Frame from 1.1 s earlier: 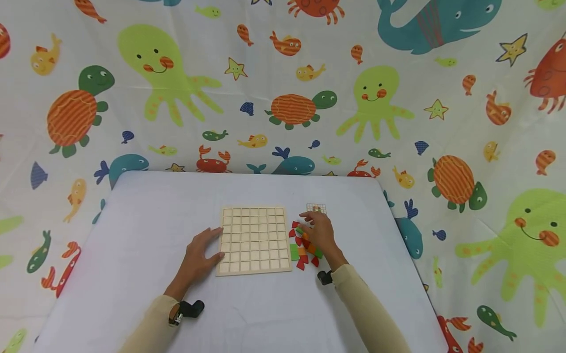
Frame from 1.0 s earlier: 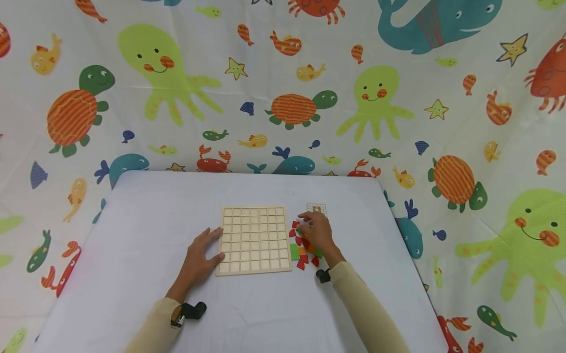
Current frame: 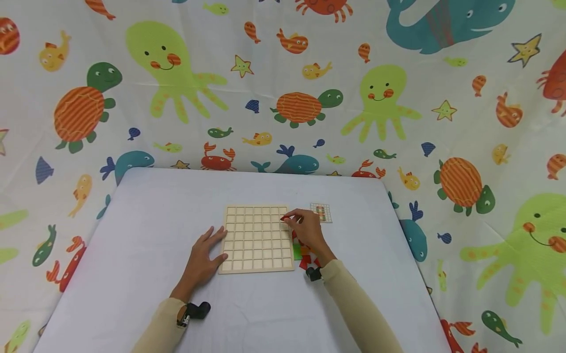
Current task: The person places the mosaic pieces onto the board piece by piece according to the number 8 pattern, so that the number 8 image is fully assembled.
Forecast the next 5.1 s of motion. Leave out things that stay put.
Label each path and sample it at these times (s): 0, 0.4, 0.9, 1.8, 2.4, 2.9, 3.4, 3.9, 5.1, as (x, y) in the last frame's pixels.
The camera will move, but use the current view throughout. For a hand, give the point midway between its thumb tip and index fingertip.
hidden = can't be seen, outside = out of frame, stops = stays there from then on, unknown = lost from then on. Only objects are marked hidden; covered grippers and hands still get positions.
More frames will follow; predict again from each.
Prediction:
red quarter-circle tile: (285, 218) (270, 220) (255, 219) (249, 220) stops
right hand: (279, 219) (264, 218) (249, 217) (245, 219) (266, 218) (303, 226) (308, 230) (304, 234) (296, 227)

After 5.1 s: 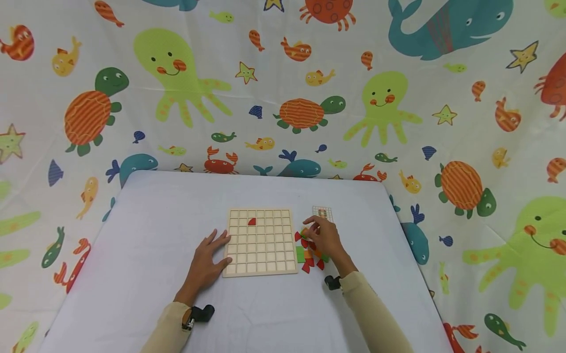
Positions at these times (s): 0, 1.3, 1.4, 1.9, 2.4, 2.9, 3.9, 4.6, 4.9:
orange square tile: (306, 231) (259, 221) stops
red quarter-circle tile: (318, 233) (318, 233) (318, 233) (318, 232) (319, 231) (313, 228) (270, 222) stops
right hand: (299, 230) (256, 220) (256, 220) (285, 222) (315, 230) (307, 229) (265, 224) (271, 221) (289, 225)

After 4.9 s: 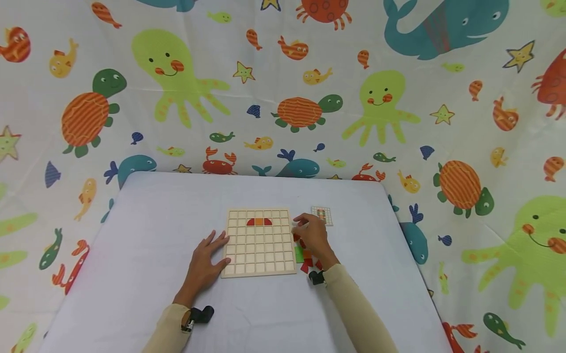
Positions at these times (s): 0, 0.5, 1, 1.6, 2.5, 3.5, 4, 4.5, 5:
green square tile: (304, 234) (304, 233) (300, 228) (264, 227) (250, 230) stops
green square tile: (298, 251) (298, 251) (298, 251) (298, 251) (298, 251) (298, 251) (299, 251) (299, 249) (276, 232)
right hand: (288, 225) (296, 233) (294, 227) (260, 226) (246, 230) (289, 247) (293, 248) (292, 248) (270, 233)

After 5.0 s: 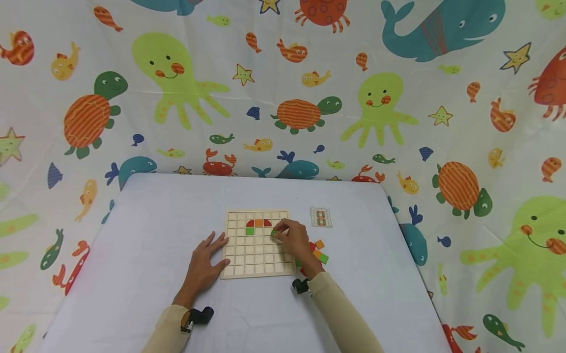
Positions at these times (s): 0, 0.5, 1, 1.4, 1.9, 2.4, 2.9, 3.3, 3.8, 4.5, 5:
red quarter-circle tile: (296, 237) (296, 237) (296, 237) (296, 237) (297, 236) (269, 233) (252, 237) stops
right hand: (269, 234) (261, 230) (272, 234) (291, 234) (290, 236) (260, 236) (242, 244) (243, 243) (243, 241) (278, 241) (312, 244)

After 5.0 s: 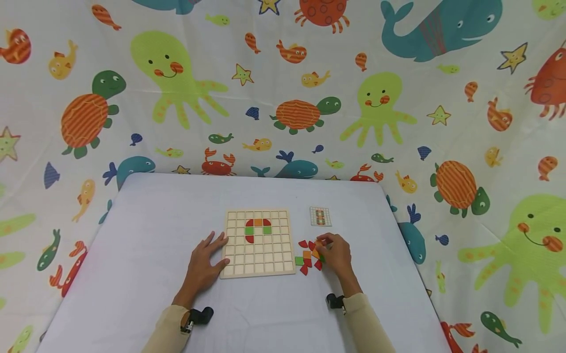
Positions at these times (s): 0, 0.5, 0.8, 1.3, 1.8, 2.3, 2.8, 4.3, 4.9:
orange square tile: (318, 244) (319, 244) (317, 242) (290, 230) (262, 236) stops
red quarter-circle tile: (302, 244) (302, 244) (302, 244) (302, 244) (302, 244) (302, 244) hidden (287, 230) (271, 235)
right hand: (311, 244) (315, 244) (314, 241) (285, 230) (257, 236) (253, 238) (265, 237) (279, 232) (265, 236)

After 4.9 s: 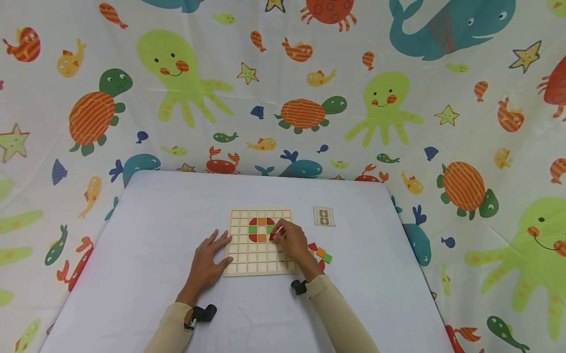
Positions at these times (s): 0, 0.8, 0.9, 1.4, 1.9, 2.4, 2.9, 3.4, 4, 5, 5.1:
red quarter-circle tile: (313, 246) (313, 246) (313, 246) (313, 246) (312, 246) (310, 243) (283, 242) (257, 245) (253, 248) stops
right hand: (268, 236) (267, 237) (271, 236) (303, 238) (305, 247) (302, 245) (275, 240) (251, 245) (247, 247) (292, 249) (300, 250)

